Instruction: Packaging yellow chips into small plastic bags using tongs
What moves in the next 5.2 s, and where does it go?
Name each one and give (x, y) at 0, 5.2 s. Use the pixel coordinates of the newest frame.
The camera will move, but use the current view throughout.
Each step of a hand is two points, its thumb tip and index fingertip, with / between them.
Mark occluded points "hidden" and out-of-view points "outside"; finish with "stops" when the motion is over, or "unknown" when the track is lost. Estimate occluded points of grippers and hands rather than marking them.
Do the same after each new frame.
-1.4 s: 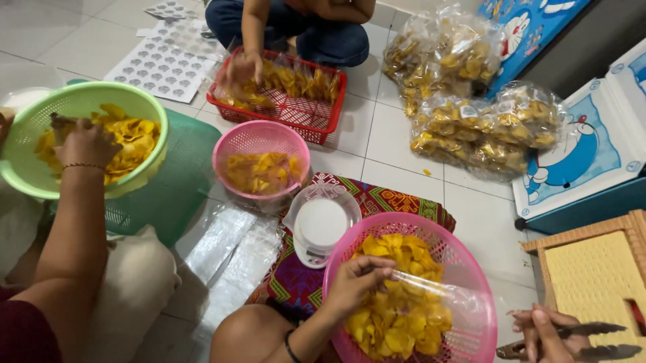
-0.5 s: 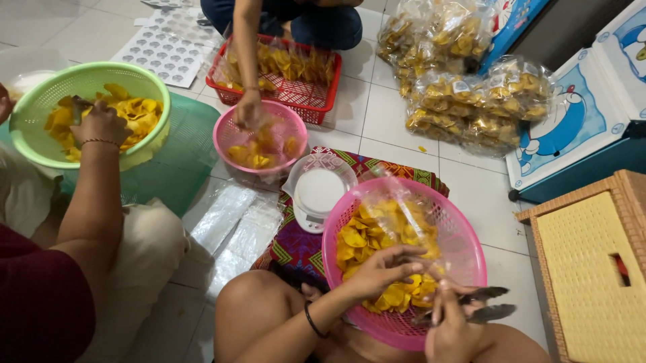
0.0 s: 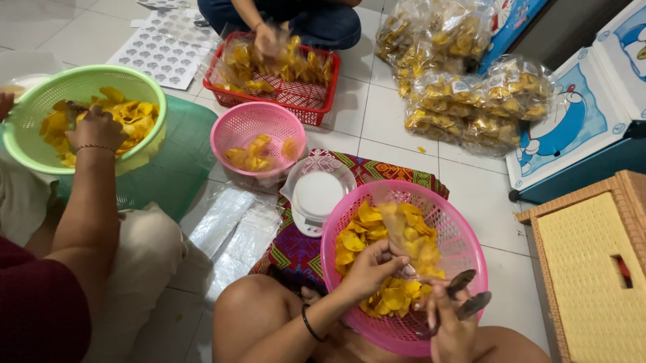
small clear plastic bag: (406, 244) (410, 230)
metal tongs: (456, 305) (463, 245)
left hand: (408, 260)/(405, 259) (0, 79)/(43, 93)
right hand: (436, 284)/(432, 284) (441, 252)/(443, 244)

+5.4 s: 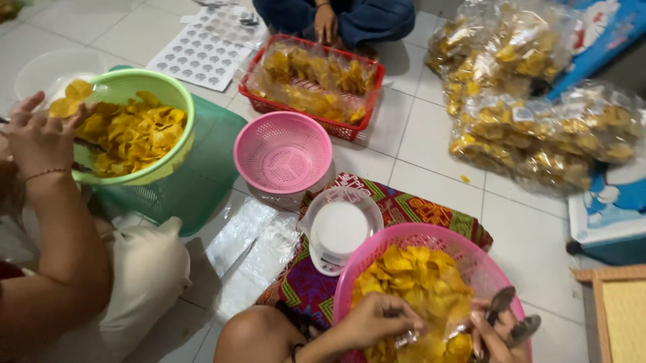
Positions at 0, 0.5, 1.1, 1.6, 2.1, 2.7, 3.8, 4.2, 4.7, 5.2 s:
small clear plastic bag: (441, 311) (427, 330) outside outside outside outside outside (416, 335) (419, 330) (434, 361)
metal tongs: (505, 328) outside outside outside outside outside outside outside outside outside
left hand: (258, 206)/(259, 206) (412, 316)/(395, 332) outside/(423, 354) (377, 360)/(408, 347) (384, 361)/(379, 328) (375, 354)/(385, 346) outside (398, 360)/(385, 328) (386, 349)/(398, 323) outside/(421, 354)
right hand: (475, 312)/(472, 304) outside outside outside outside outside outside outside outside outside

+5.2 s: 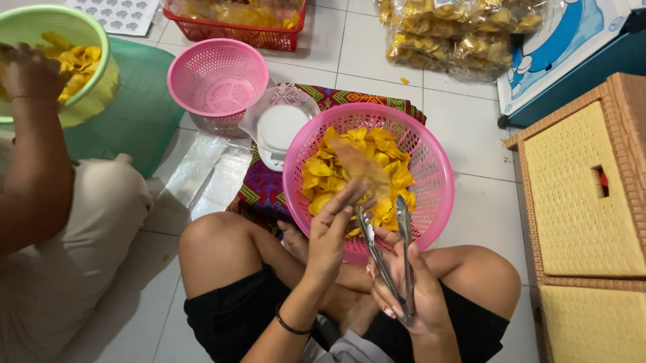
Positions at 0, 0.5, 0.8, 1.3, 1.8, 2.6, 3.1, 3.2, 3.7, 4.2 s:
small clear plastic bag: (361, 176) (366, 196) (362, 196) (375, 195) (392, 204) (395, 183) (355, 180) (342, 177) (310, 154) (305, 137)
metal tongs: (392, 262) (404, 249) (399, 265) (402, 265) (395, 257) (409, 249) (382, 256) (375, 260) (382, 267) (391, 244)
left hand: (351, 207)/(355, 182) (359, 212)/(362, 206) (356, 206)/(348, 209) (369, 213)/(369, 207) (368, 220)/(363, 228) (387, 256)/(385, 253) (364, 240)/(366, 188) (370, 233)/(374, 195) (343, 182)/(342, 164) (337, 154)/(335, 139)
right hand: (413, 247)/(372, 231) (419, 248)/(391, 226) (423, 264)/(379, 243) (420, 261)/(375, 252) (412, 266)/(371, 241) (425, 255)/(386, 227) (392, 268)/(367, 239) (386, 271)/(360, 245) (405, 297)/(370, 249) (397, 268)/(396, 257)

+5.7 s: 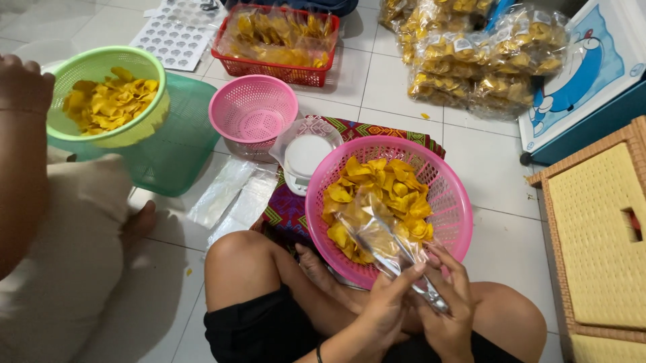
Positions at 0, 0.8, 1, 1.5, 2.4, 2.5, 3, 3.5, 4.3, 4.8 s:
small clear plastic bag: (376, 232) (409, 260) (384, 263) (388, 255) (377, 241) (383, 247) (380, 249) (374, 248) (398, 252) (412, 247)
metal tongs: (399, 262) (424, 268) (411, 282) (404, 272) (415, 280) (418, 282) (425, 285) (404, 284) (415, 277) (440, 266)
left hand: (423, 266)/(428, 254) (420, 277)/(418, 253) (377, 242)/(384, 227) (401, 255)/(399, 236) (352, 229)/(373, 211) (341, 219)/(362, 207) (342, 220)/(346, 222) (386, 243)/(387, 230) (375, 273)/(397, 218) (387, 236)/(385, 219)
right hand: (413, 288)/(423, 263) (431, 297)/(437, 273) (417, 302)/(424, 277) (404, 298)/(421, 269) (412, 294)/(425, 271) (414, 296)/(428, 272) (423, 300)/(436, 268) (404, 298)/(412, 273) (411, 289)/(419, 264) (441, 287)/(441, 250)

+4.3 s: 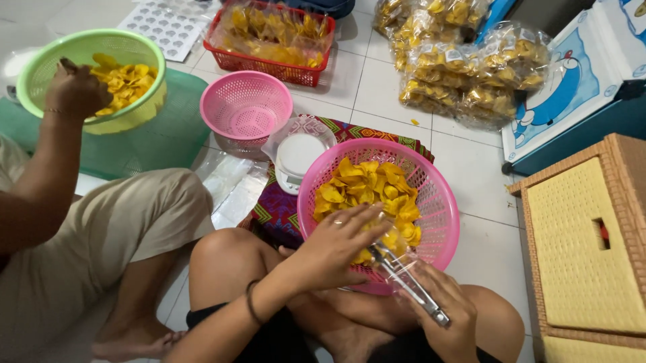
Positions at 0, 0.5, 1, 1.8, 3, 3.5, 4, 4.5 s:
small clear plastic bag: (392, 257) (405, 252) (397, 247) (395, 244) (386, 241) (342, 157) (333, 152) (333, 153)
metal tongs: (408, 282) (432, 271) (408, 259) (400, 256) (399, 246) (463, 237) (391, 240) (428, 225)
left hand: (368, 277)/(392, 223) (380, 240)/(379, 223) (376, 249)/(383, 220) (377, 258)/(392, 215) (364, 239)/(367, 229) (344, 185)/(336, 187) (349, 176)/(338, 178) (348, 177)/(338, 177)
right hand: (403, 293)/(412, 269) (433, 292)/(434, 256) (404, 275)/(421, 240) (398, 266)/(403, 240) (394, 259)/(394, 231) (462, 246)/(470, 231) (384, 255)/(392, 227) (422, 233)/(430, 222)

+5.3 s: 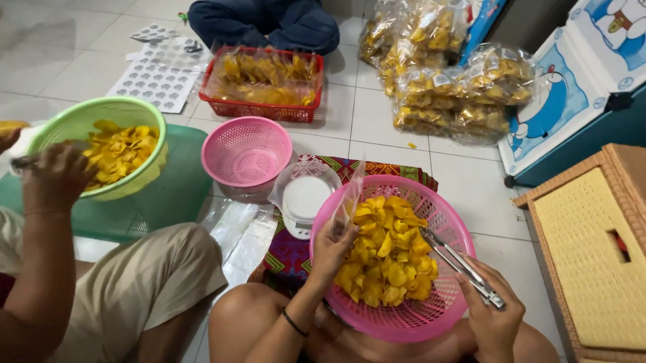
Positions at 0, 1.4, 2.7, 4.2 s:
small clear plastic bag: (349, 200) (369, 203) (373, 205) (374, 205)
left hand: (356, 227)/(353, 225) (362, 233)/(355, 236) stops

